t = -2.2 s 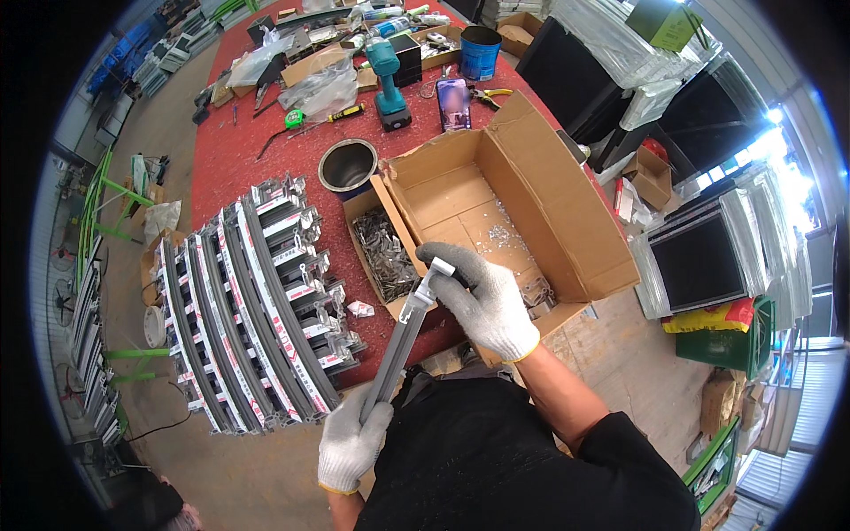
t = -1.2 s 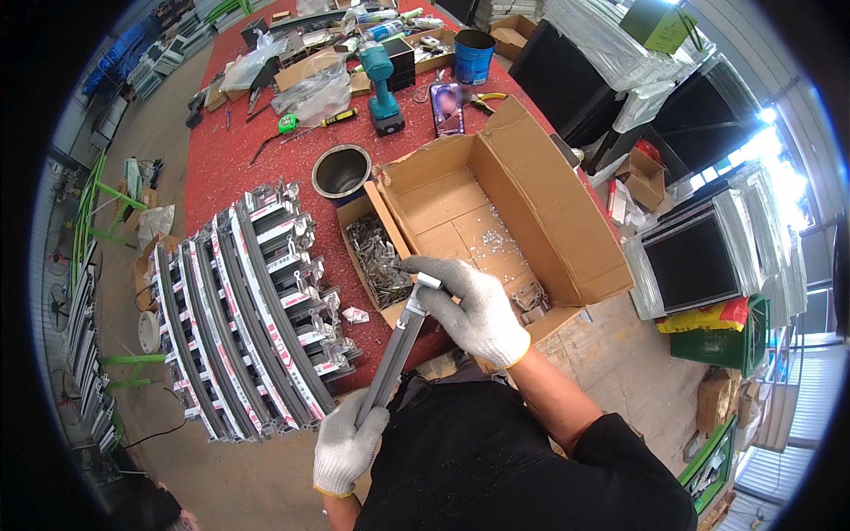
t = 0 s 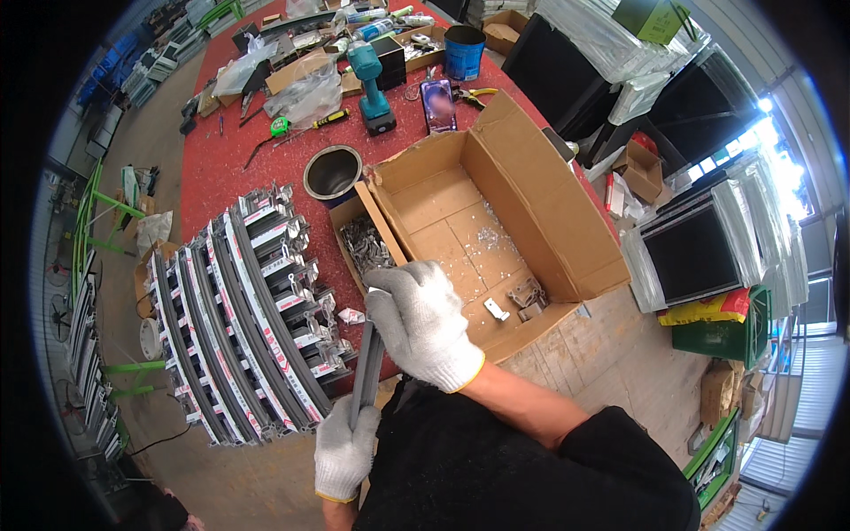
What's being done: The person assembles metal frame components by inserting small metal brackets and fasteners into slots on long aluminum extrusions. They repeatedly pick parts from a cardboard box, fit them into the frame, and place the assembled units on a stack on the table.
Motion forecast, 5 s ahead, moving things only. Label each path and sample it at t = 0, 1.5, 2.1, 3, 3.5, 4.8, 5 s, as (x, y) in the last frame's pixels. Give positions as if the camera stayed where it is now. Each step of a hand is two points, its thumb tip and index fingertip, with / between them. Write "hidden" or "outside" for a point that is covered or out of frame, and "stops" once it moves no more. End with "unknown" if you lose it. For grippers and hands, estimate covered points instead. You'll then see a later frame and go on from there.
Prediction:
grey aluminum extrusion: (364, 385) (338, 407) (331, 426) (327, 425) (350, 420) (356, 416) (357, 414)
metal corner bracket: (376, 292) (336, 331) (325, 356) (312, 353) (339, 347) (348, 349) (350, 348)
small flat metal plate: hidden hidden hidden (358, 282) (402, 277) (359, 317) (360, 318)
left hand: (371, 409)/(363, 403) (342, 437)/(343, 428) (337, 454)/(339, 446) (332, 445)/(340, 436) (352, 445)/(360, 448) (361, 443)/(366, 443) (361, 441)/(366, 441)
right hand: (378, 298)/(374, 279) (418, 366)/(417, 359) (389, 265)/(386, 259) (361, 281)/(366, 274) (414, 276)/(408, 273) (374, 315)/(360, 302) (374, 314)/(360, 305)

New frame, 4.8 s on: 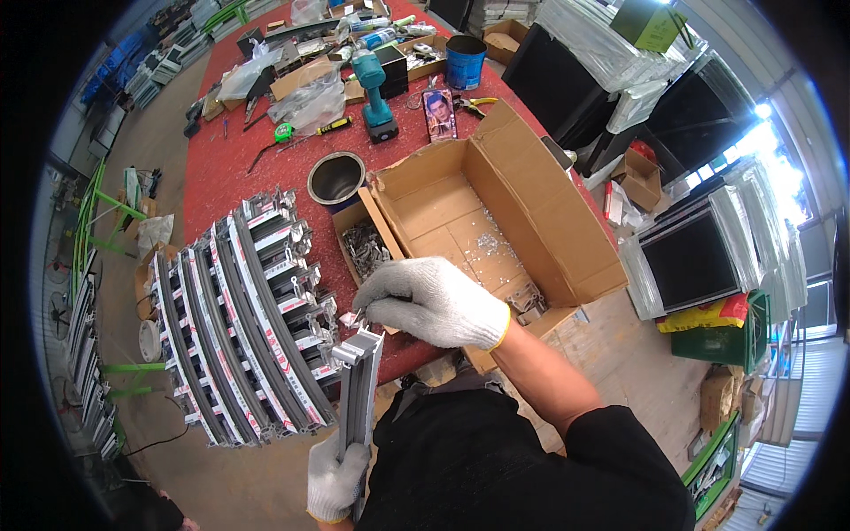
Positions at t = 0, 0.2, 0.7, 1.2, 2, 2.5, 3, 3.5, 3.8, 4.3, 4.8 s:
grey aluminum extrusion: (356, 418) (357, 416) (358, 416) (358, 415) (343, 420) (337, 427) (341, 424) (351, 425) (360, 424) (371, 422) (372, 425)
metal corner bracket: (349, 352) (350, 351) (350, 346) (349, 339) (326, 346) (321, 356) (327, 353) (341, 355) (352, 351) (368, 351) (371, 356)
small flat metal plate: (361, 319) (362, 319) (364, 318) (365, 317) hidden hidden hidden hidden (377, 326) (391, 324) (392, 329)
left hand: (360, 445)/(365, 446) (360, 443)/(365, 444) (364, 438)/(368, 440) (360, 443)/(367, 453) (347, 443)/(360, 444) (337, 453)/(353, 450) (343, 448)/(354, 442) (352, 448)/(363, 455) (361, 447)/(370, 454) (369, 450)/(378, 447) (372, 450)/(377, 445)
right hand: (376, 316)/(363, 304) (376, 315)/(362, 307) (378, 318)/(362, 308) (404, 320)/(360, 306) (422, 379)/(418, 371) (414, 338)/(425, 337) (406, 346)/(420, 347) (403, 374)/(399, 362) (413, 334)/(404, 332) (415, 310)/(403, 303) (401, 314)/(388, 305)

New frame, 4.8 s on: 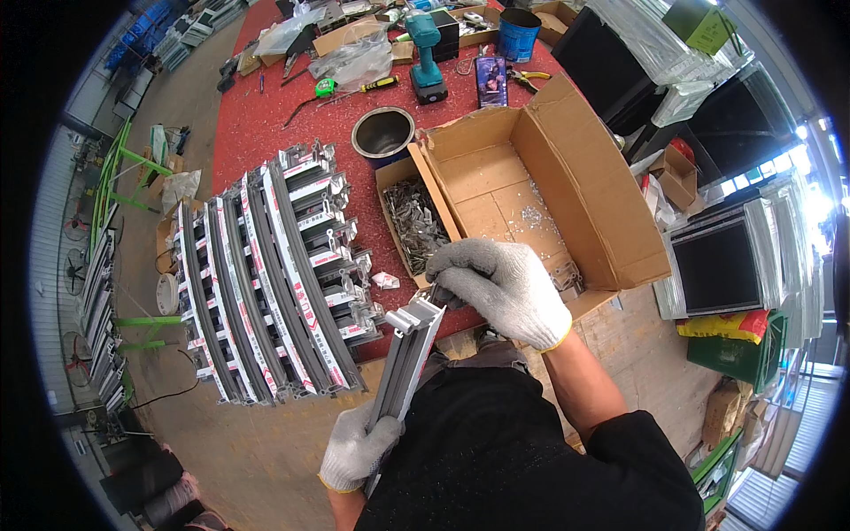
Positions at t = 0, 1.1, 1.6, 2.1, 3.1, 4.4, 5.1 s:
grey aluminum extrusion: (396, 392) (386, 386) (351, 364) (330, 328) (308, 266) (337, 270) (337, 270)
grey aluminum extrusion: hidden hidden hidden hidden hidden (682, 229) (320, 290)
metal corner bracket: (402, 319) (393, 300) (361, 236) (343, 188) hidden hidden hidden
left hand: (394, 418)/(397, 412) (381, 412)/(402, 411) (365, 377)/(362, 370) (349, 356)/(320, 339) (309, 253)/(294, 265) (425, 246)/(394, 223) (279, 247)/(306, 206)
right hand: (447, 275)/(433, 265) (441, 288)/(418, 265) (356, 315)/(359, 309) (344, 255)/(347, 263) (410, 309)/(409, 295) (698, 350)/(709, 326) (506, 354)/(517, 293)

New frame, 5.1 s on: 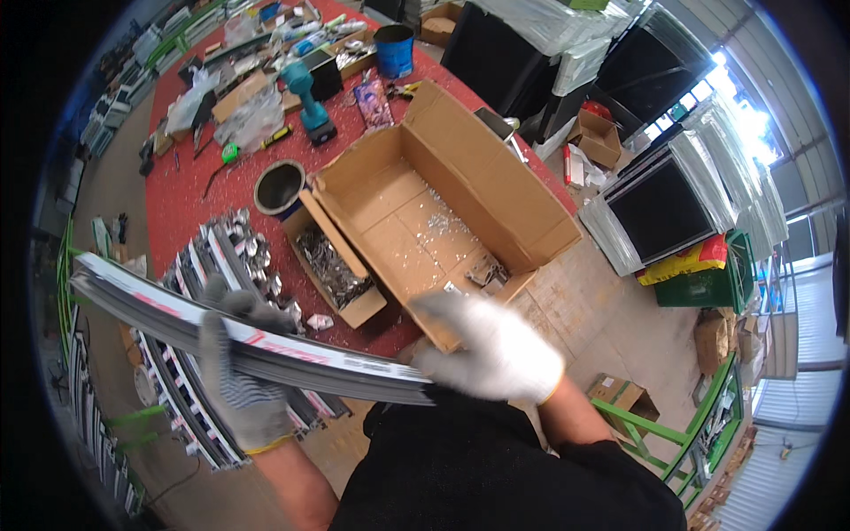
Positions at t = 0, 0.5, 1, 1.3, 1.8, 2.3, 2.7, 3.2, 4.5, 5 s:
grey aluminum extrusion: (246, 348) (167, 449) (192, 461) (200, 457) (208, 418) (242, 431) (309, 400) (439, 305) (432, 407) (407, 430)
large cardboard box: (441, 215) (441, 215) (441, 215) (441, 215) (437, 221) (467, 226) (662, 273) (577, 264) hidden hidden
metal corner bracket: hidden hidden hidden (474, 233) hidden hidden hidden hidden hidden (436, 253)
left hand: (201, 320)/(218, 278) (152, 427)/(134, 399) (233, 464)/(200, 433) (238, 459)/(205, 428) (258, 434)/(213, 394) (299, 450)/(265, 408) (356, 439)/(337, 405) (480, 359)/(466, 348) (452, 424)/(419, 405) (426, 441)/(403, 424)
right hand: (428, 364)/(423, 304) (487, 264)/(486, 256) (471, 267)/(472, 253) (468, 250)/(463, 228) (491, 312)/(502, 341) (517, 343)/(509, 343) (636, 363)/(621, 366) (567, 296)/(563, 299) (474, 246)/(481, 232) (424, 274)/(419, 218)

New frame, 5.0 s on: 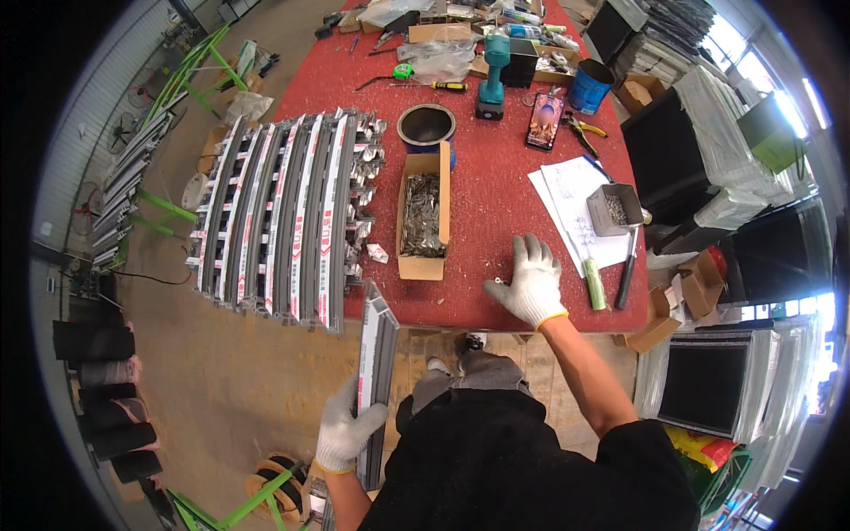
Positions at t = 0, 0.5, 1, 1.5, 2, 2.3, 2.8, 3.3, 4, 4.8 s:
grey aluminum extrusion: (373, 388) (344, 377) (330, 355) (319, 352) (301, 354) (294, 323) (307, 320) (291, 310) (281, 315) (281, 330)
small cardboard box of metal plates: (424, 214) (441, 218) (463, 223) stops
left hand: (380, 407)/(374, 381) (356, 400)/(348, 373) (337, 379)/(336, 357) (327, 376)/(329, 353) (317, 376)/(310, 347) (316, 347)/(312, 323) (323, 338)/(318, 320) (307, 328)/(307, 323) (299, 338)/(301, 322) (295, 351)/(299, 340)
right hand: (489, 282)/(519, 235) (469, 244)/(478, 246) (479, 298)/(477, 294) (413, 300)/(417, 300) (527, 257)/(527, 251) (588, 270)/(591, 267) (585, 166)/(584, 157) (419, 180)/(423, 182) (427, 175)/(431, 178) (424, 196)/(430, 200)

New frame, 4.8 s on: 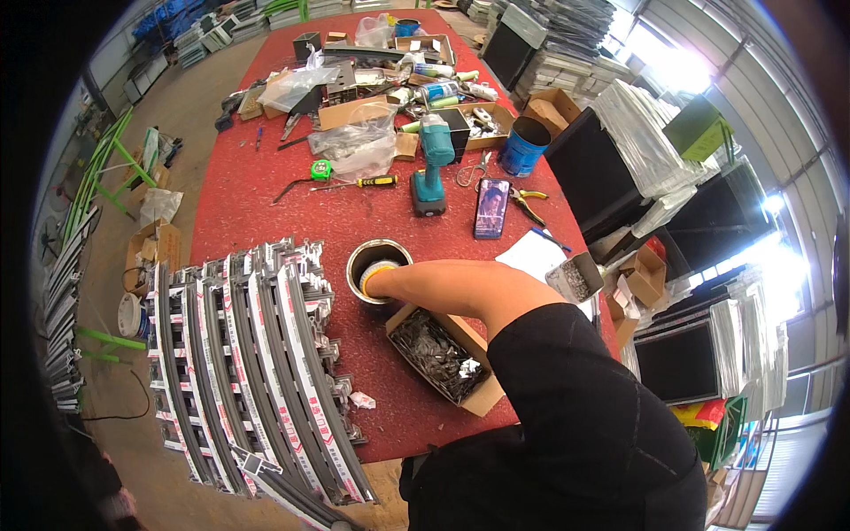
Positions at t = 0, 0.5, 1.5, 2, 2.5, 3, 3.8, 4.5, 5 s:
grey aluminum extrusion: (308, 504) (309, 505) (381, 494) (410, 489) (416, 485) (428, 486) (438, 482) (445, 477) (442, 467)
metal corner bracket: (510, 363) (510, 363) (510, 363) (510, 363) (509, 363) (546, 366) (543, 377) (524, 407) (514, 403)
left hand: (339, 524)/(324, 502) (339, 525)/(319, 498) (396, 520)/(381, 491) (423, 515)/(411, 487) (425, 503)/(416, 483) (432, 495)/(424, 478) (440, 493)/(442, 486) (446, 491)/(445, 485) (443, 483)/(443, 476)
right hand: (376, 306)/(381, 306) (378, 292)/(381, 294) (524, 372)/(521, 372) (546, 379)/(538, 371) (516, 360)/(510, 348) (536, 341)/(529, 337) (518, 372)/(507, 343) (495, 399)/(488, 378) (483, 400)/(477, 376)

